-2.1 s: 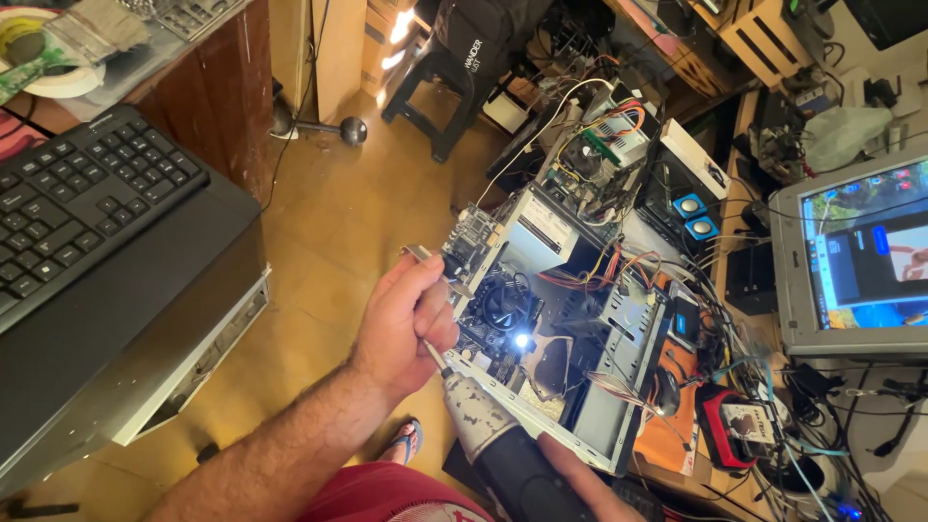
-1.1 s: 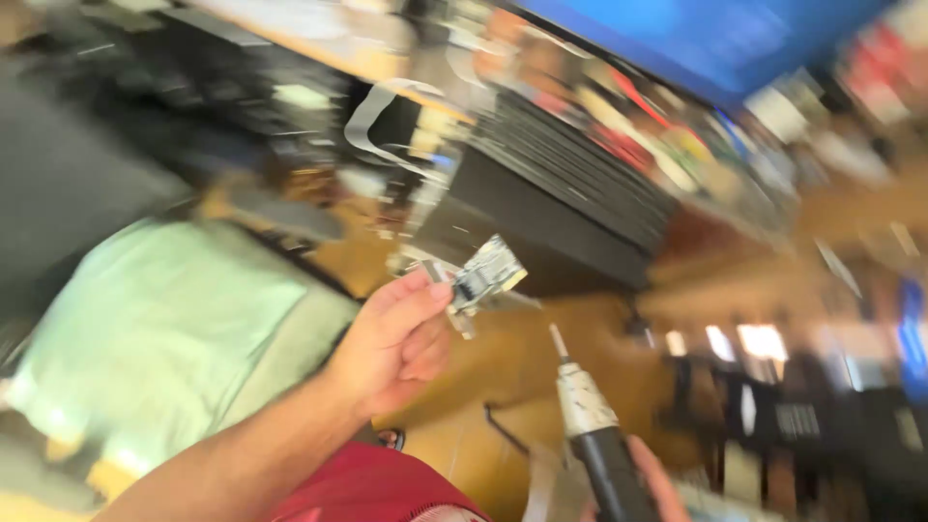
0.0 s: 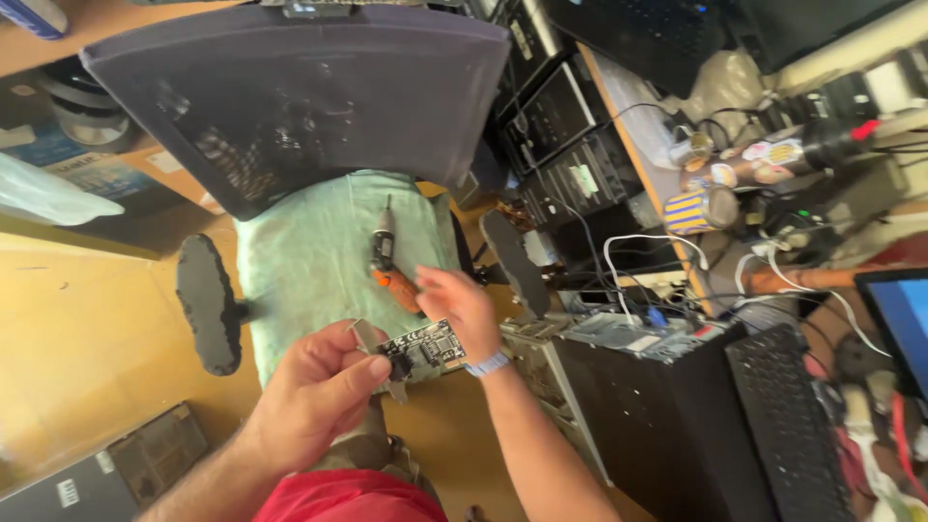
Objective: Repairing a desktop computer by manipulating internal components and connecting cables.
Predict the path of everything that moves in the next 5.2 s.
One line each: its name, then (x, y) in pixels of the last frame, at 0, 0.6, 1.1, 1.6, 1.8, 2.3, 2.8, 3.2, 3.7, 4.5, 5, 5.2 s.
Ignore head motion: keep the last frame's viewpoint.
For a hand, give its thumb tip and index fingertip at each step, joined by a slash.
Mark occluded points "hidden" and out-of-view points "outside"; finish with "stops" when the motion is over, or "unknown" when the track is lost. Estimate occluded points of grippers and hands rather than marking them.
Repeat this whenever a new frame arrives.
small black expansion card: (423, 352) (538, 418) (536, 418) (546, 443) (571, 435) (619, 505) (628, 509) (623, 505) (623, 507) outside outside outside
small metal card bracket: (380, 360) (491, 415) (495, 406) (495, 449) (442, 392) (377, 323) (341, 285) (341, 285) (341, 285) hidden hidden hidden
left hand: (386, 365)/(386, 365) (498, 413)/(488, 418) (499, 407)/(481, 415) (508, 402)/(504, 406) (412, 303)/(404, 320) (346, 271)/(344, 284) (316, 224)/(316, 248) (303, 228)/(330, 252) (266, 231)/(314, 248) (527, 472)/(537, 457) outside outside
right hand: (425, 296)/(422, 276) (588, 420)/(583, 422) (582, 424)/(586, 439) (588, 442)/(584, 443) (618, 451)/(612, 460) (654, 518)/(644, 509) outside outside outside outside outside outside

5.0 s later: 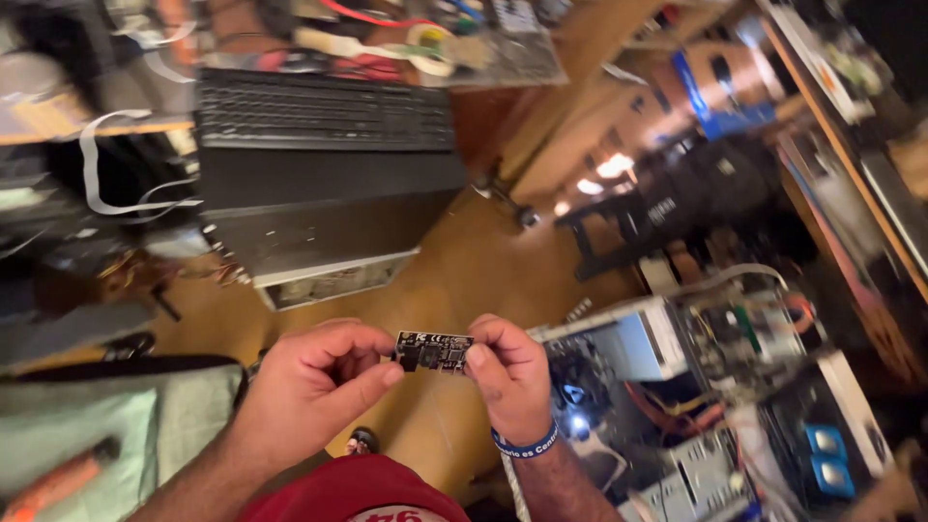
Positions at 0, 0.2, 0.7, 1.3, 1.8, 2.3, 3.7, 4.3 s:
small black expansion card: (434, 352) (476, 327) (522, 400) (542, 378) hidden hidden hidden hidden
left hand: (397, 371)/(398, 354) (444, 335)/(446, 327) (511, 395)/(514, 390) (515, 318)/(522, 312) (512, 305)/(516, 316) (507, 314)/(511, 329) (522, 339)/(526, 334) (525, 342)/(526, 336)
right hand: (472, 345)/(469, 351) (515, 344)/(512, 336) (533, 416)/(537, 424) (547, 395)/(553, 403) (517, 382)/(518, 381) (516, 375)/(515, 374) (499, 377)/(505, 380) (503, 371)/(508, 377)

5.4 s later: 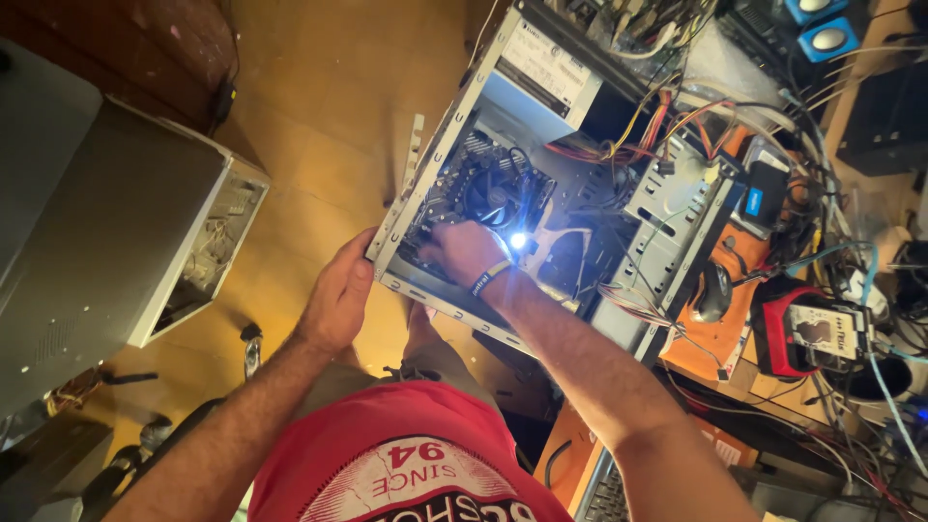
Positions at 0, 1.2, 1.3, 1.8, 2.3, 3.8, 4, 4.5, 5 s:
open desktop computer case: (554, 206) (532, 191) (527, 186) (507, 185) (530, 200) (499, 180) (500, 178) (505, 179) (511, 175)
left hand: (366, 259)/(384, 226) (416, 137)/(418, 128) (412, 138)/(415, 132) (400, 125)/(417, 117) (351, 182)/(377, 138) (345, 254)/(358, 242) (353, 248)/(354, 238) (350, 251)/(351, 241) (356, 250)/(358, 236)
right hand: (420, 255)/(437, 252) (514, 303)/(519, 303) (512, 298)/(517, 298) (507, 293)/(513, 296) (504, 291)/(511, 295) (497, 287)/(504, 293) stops

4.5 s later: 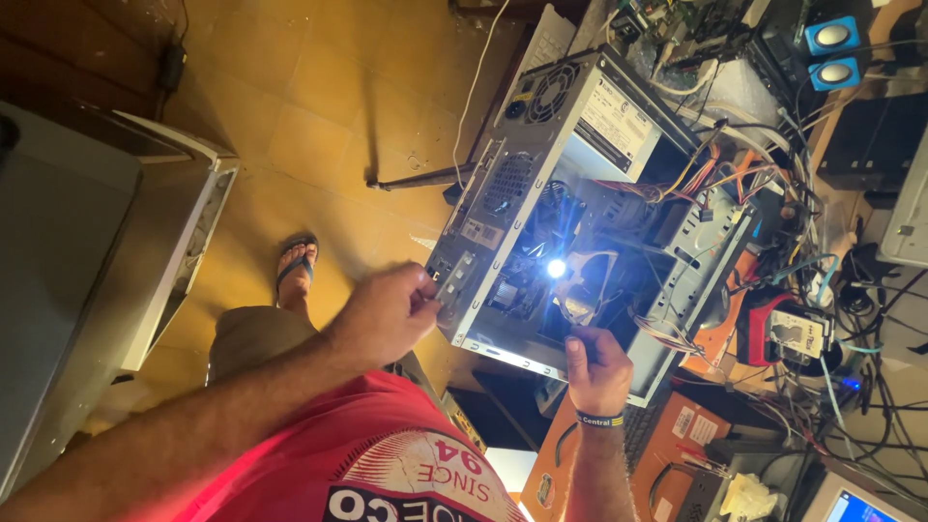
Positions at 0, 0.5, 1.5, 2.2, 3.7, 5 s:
open desktop computer case: (587, 235) (592, 230) (599, 229) (626, 249) (627, 265) (626, 254)
left hand: (438, 310)/(434, 297) (443, 308)/(439, 290) (440, 304)/(438, 297) (443, 317)/(440, 311) (475, 348)/(444, 314) (483, 350)/(455, 314)
right hand: (574, 335)/(574, 334) (571, 337)/(572, 333) (572, 328)/(576, 332) (491, 326)/(501, 316) (460, 320)/(462, 320) (456, 316)/(459, 312)

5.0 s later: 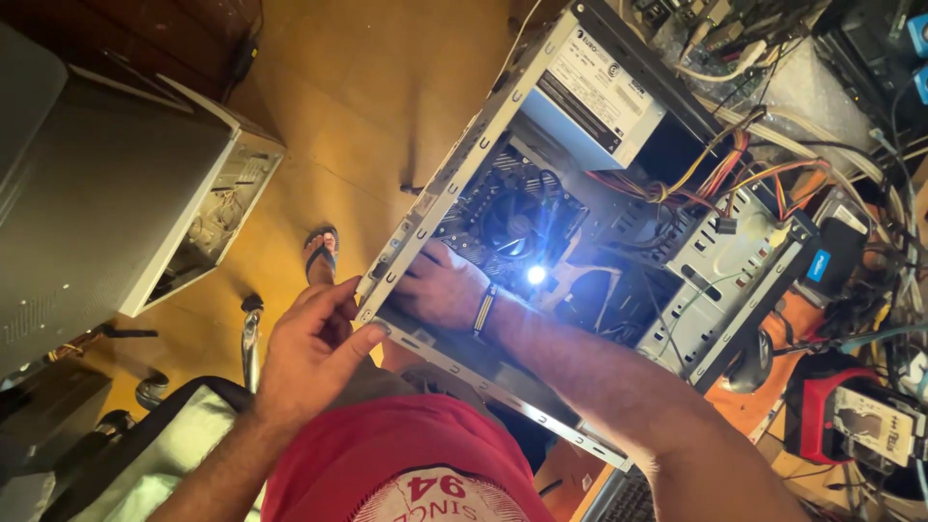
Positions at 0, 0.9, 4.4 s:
left hand: (379, 329)/(359, 283) (377, 327)/(356, 281) outside

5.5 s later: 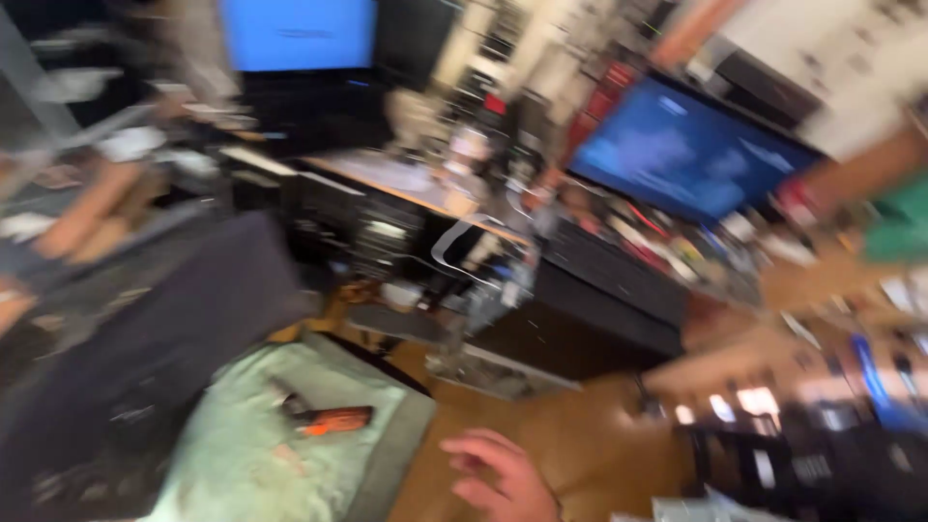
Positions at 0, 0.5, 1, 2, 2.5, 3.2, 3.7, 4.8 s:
long screwdriver with black handle: hidden (652, 476) outside outside outside outside outside outside
right hand: (463, 484)/(449, 446) (635, 510)/(639, 474) outside outside outside outside outside outside

